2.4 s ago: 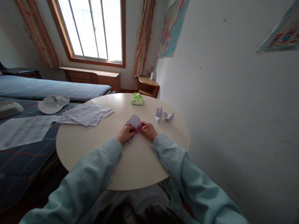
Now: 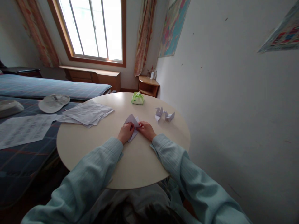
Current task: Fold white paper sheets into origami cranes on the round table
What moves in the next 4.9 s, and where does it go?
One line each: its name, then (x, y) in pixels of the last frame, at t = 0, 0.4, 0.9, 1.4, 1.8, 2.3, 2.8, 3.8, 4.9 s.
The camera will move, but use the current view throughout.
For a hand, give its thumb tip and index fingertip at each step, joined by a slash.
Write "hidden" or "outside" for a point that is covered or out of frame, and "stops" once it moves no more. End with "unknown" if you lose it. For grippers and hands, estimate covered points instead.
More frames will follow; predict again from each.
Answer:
partly folded white origami paper: (133, 125) (134, 126) (134, 125) (135, 125) (135, 124) (134, 122) (135, 123) (132, 136) (135, 129)
left hand: (133, 127)/(134, 128) (133, 128)/(134, 128) (135, 131)/(135, 127) (135, 131)/(135, 129) (135, 131)/(136, 128) (135, 130)/(138, 129) (135, 129)/(137, 128) (137, 125)/(136, 126) (131, 127)/(132, 121)

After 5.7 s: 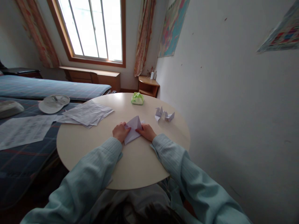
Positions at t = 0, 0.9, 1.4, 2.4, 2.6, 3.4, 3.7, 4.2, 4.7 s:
left hand: (130, 127)/(127, 127) (131, 128)/(128, 128) (130, 128)/(128, 128) (133, 129)/(135, 128) stops

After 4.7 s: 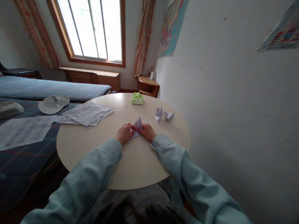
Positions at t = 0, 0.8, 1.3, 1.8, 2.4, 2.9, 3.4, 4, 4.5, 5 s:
left hand: (134, 131)/(136, 130) (131, 131)/(134, 129) (131, 130)/(134, 129) (130, 130)/(133, 129) (131, 131)/(133, 129) (130, 130)/(134, 127) (130, 130)/(133, 127) stops
right hand: (138, 129)/(138, 129) (138, 129)/(138, 128) (139, 128)/(139, 128) (139, 128)/(139, 128) (138, 129)/(138, 129) (139, 128)/(139, 128) (140, 127)/(140, 127) (141, 126)/(142, 126) (142, 124)/(143, 124) (142, 123)/(144, 124)

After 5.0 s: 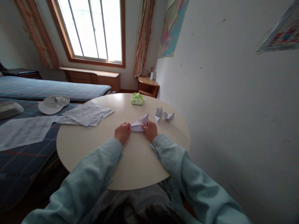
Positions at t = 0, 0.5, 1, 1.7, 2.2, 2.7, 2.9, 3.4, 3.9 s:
left hand: (129, 127)/(131, 127) (130, 128)/(132, 126) (136, 127)/(136, 129) (135, 130)/(138, 129) (136, 131)/(139, 131) (137, 132)/(139, 130) (136, 130)/(137, 123) (133, 126)/(133, 119) (132, 126)/(133, 120)

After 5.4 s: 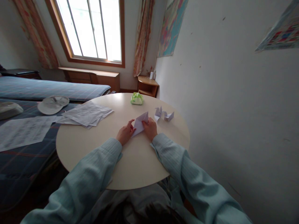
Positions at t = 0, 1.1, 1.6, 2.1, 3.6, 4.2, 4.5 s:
partly folded white origami paper: (139, 124) (136, 130) (137, 132) (137, 132) (137, 133) stops
left hand: (135, 129)/(135, 121) (135, 127)/(135, 123) (133, 127)/(134, 127) (134, 127)/(134, 127) stops
right hand: (144, 121)/(143, 121) (138, 126)/(137, 126) (137, 127)/(137, 128) (136, 127)/(136, 128) (136, 128)/(134, 128) stops

